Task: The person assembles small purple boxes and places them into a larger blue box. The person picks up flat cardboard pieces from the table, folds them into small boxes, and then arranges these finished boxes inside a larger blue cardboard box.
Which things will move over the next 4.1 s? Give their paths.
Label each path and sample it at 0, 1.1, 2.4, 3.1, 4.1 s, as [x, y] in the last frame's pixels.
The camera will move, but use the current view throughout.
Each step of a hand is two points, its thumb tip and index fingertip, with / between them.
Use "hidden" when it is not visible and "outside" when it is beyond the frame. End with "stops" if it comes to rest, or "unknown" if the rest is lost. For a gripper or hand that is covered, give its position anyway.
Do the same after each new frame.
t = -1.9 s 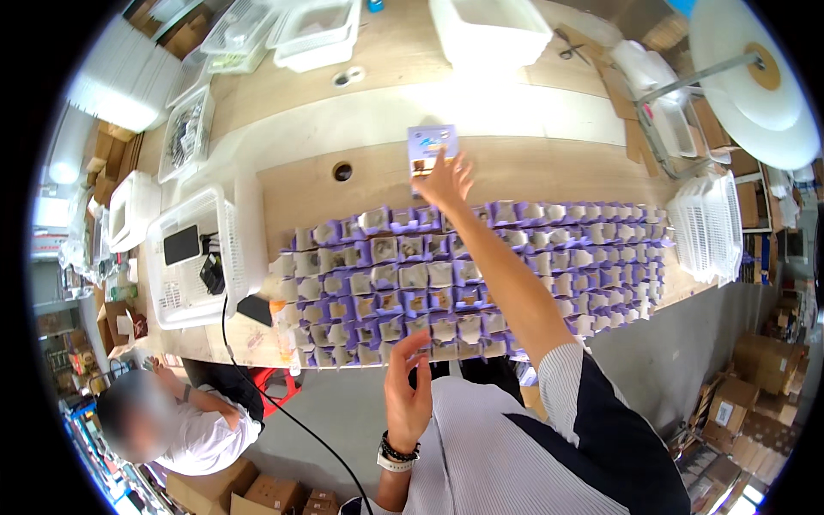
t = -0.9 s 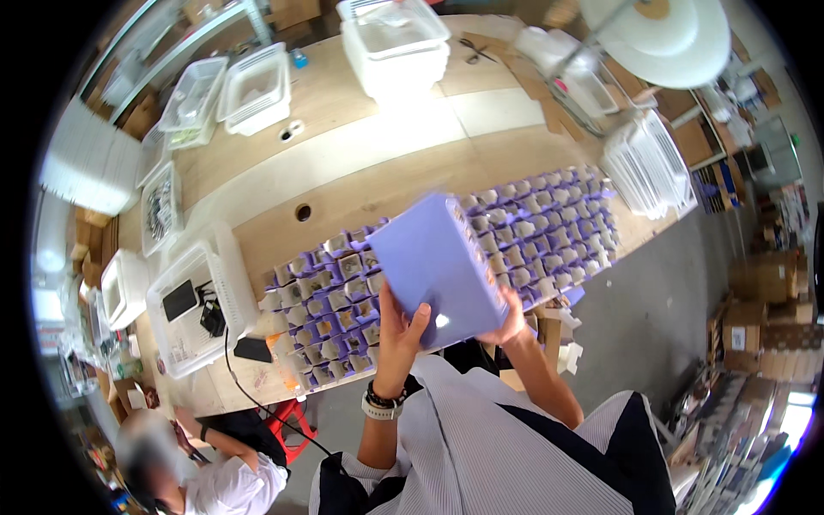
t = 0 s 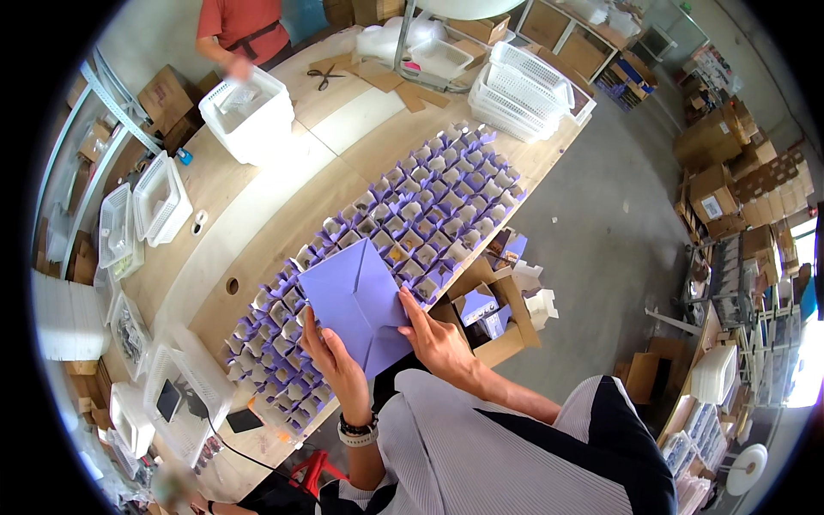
large purple display box: [358, 306] [389, 355] [323, 370] [333, 362] [265, 373]
small purple box: hidden hidden [340, 399] [348, 389] [291, 395]
small purple box: hidden hidden [343, 358] [355, 348] [276, 360]
bunch of small purple boxes: hidden hidden [308, 348] [318, 337] [249, 361]
left hand: [323, 330]/[309, 307] [392, 360]/[337, 339] [286, 389]/[295, 380] [279, 395]/[292, 369] [271, 396]/[282, 366]
right hand: [398, 331]/[407, 290] [430, 363]/[426, 339] [382, 357]/[384, 340] [411, 340]/[405, 340] [353, 441]/[334, 433]

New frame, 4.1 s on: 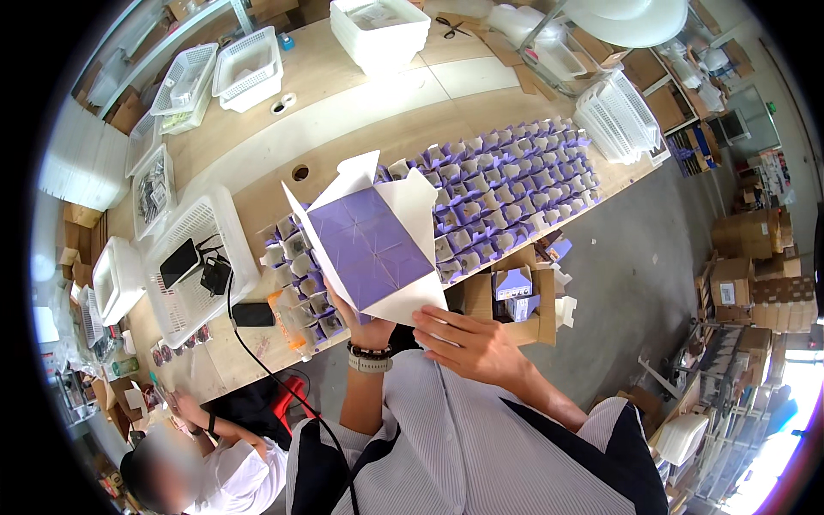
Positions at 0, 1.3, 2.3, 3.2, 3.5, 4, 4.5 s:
large purple display box: [369, 245] [353, 264] [337, 254] [325, 270] [320, 258] [332, 252] [318, 265]
small purple box: [407, 265] hidden hidden [359, 276] [362, 267] [358, 261] [393, 109]
small purple box: [369, 285] hidden hidden [348, 308] [347, 291] [342, 267] [380, 123]
small purple box: [386, 236] hidden [370, 207] [395, 145] stops
bunch of small purple boxes: [350, 227] hidden [351, 191] [383, 141] stops
left hand: [328, 285]/[355, 257] [316, 292]/[334, 269] [313, 273]/[325, 248] [294, 321]/[298, 298] [288, 302]/[293, 282] [314, 296]/[297, 280] [286, 306]/[298, 278]
right hand: [435, 349]/[425, 332] [363, 267]/[357, 211] [348, 205]/[360, 149] [368, 140]/[385, 108] [360, 237]/[333, 229] [372, 270]/[338, 247] [392, 127]/[405, 109]

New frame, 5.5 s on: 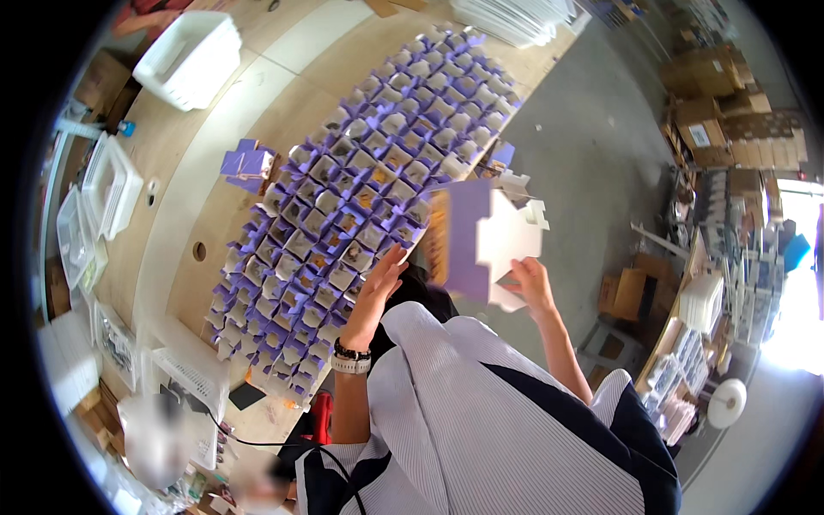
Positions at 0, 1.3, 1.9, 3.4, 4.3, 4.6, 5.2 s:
large purple display box: [479, 242] [498, 230] stops
small purple box: [255, 165] [255, 165] [258, 165] [320, 367] [310, 358] [315, 356] [469, 171]
left hand: [392, 265]/[398, 247] [318, 311]/[330, 296] [321, 327]/[319, 310] [322, 368]/[300, 356] [314, 368]/[287, 353] [310, 378]/[284, 355] [386, 265]/[368, 232]
right hand: [511, 262]/[508, 270] [381, 210]/[376, 202] [266, 178]/[267, 150] [356, 347]/[342, 336] [332, 358]/[321, 343] [344, 329]/[341, 316] [490, 162]/[486, 155]

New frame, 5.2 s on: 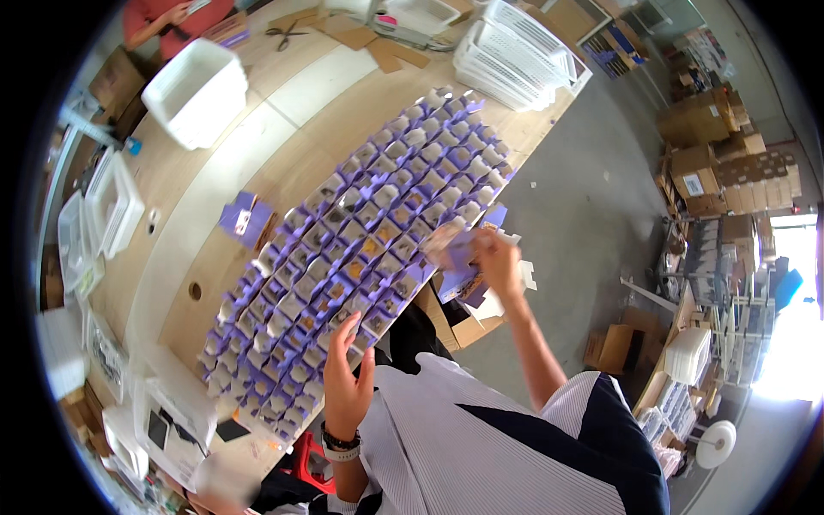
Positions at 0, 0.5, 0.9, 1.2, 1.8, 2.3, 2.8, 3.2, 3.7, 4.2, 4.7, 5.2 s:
small purple box: [456, 255] [522, 168] [515, 163] stops
small purple box: [237, 220] [237, 220] [237, 220] [237, 220] [251, 261] [337, 293] [353, 287] [351, 285] [364, 291] [353, 291] [353, 275] [387, 251]
left hand: [369, 349]/[355, 317] [365, 305]/[362, 276] [355, 301]/[345, 275] [339, 309]/[324, 284] [298, 342]/[270, 328] [331, 307]/[312, 284] [336, 300]/[324, 274] [357, 296]/[326, 274] [336, 292]/[333, 288] [353, 290]/[328, 263] [345, 303]/[325, 259] [370, 280]/[353, 244]
right hand: [479, 243]/[475, 236] [535, 161]/[531, 159] [528, 141]/[532, 136] [341, 179]/[328, 166] [267, 269]/[242, 247] [355, 314]/[327, 274] [370, 307]/[354, 263] [378, 278]/[368, 254] [363, 293]/[360, 261] [376, 296]/[351, 253] [379, 260]/[368, 240] [408, 237]/[397, 226]

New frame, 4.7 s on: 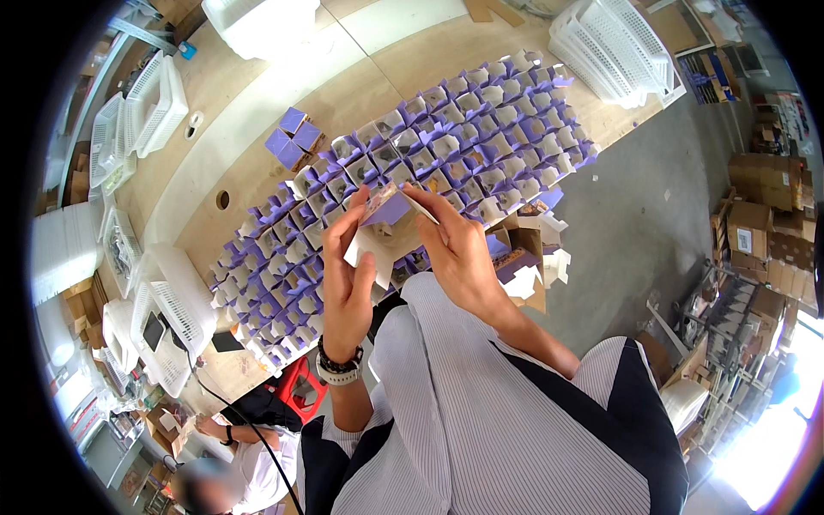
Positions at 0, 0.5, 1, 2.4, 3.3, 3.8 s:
small purple box: [388, 228] [433, 207] [478, 193] [434, 180] [591, 133] [580, 128]
left hand: [370, 256]/[360, 205] [404, 238]/[396, 195] [454, 208]/[452, 164] [409, 223]/[430, 187] [433, 244]/[442, 207] [418, 241]/[421, 203]
right hand: [420, 220]/[414, 194] [458, 201]/[448, 185] [502, 190]/[498, 179] [474, 186]/[477, 165] [603, 127]/[599, 124] [578, 93]/[577, 81]

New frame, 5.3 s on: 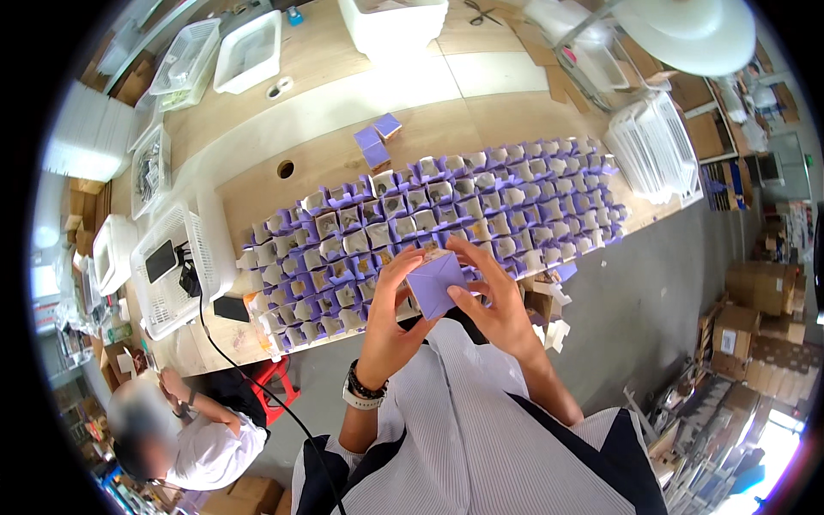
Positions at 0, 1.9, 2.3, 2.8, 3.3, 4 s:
small purple box: [435, 285] [461, 282] [441, 295] [428, 297] [434, 288] [448, 279]
left hand: [440, 311]/[422, 256] [466, 282]/[457, 258] [421, 267]/[428, 265] [420, 277]/[417, 276] [425, 275]/[418, 261] [438, 291]/[446, 256]
right hand: [447, 293]/[454, 241] [497, 279]/[495, 270] [476, 289]/[473, 276] [447, 297]/[454, 265] [455, 310]/[440, 254] [477, 272]/[473, 241]

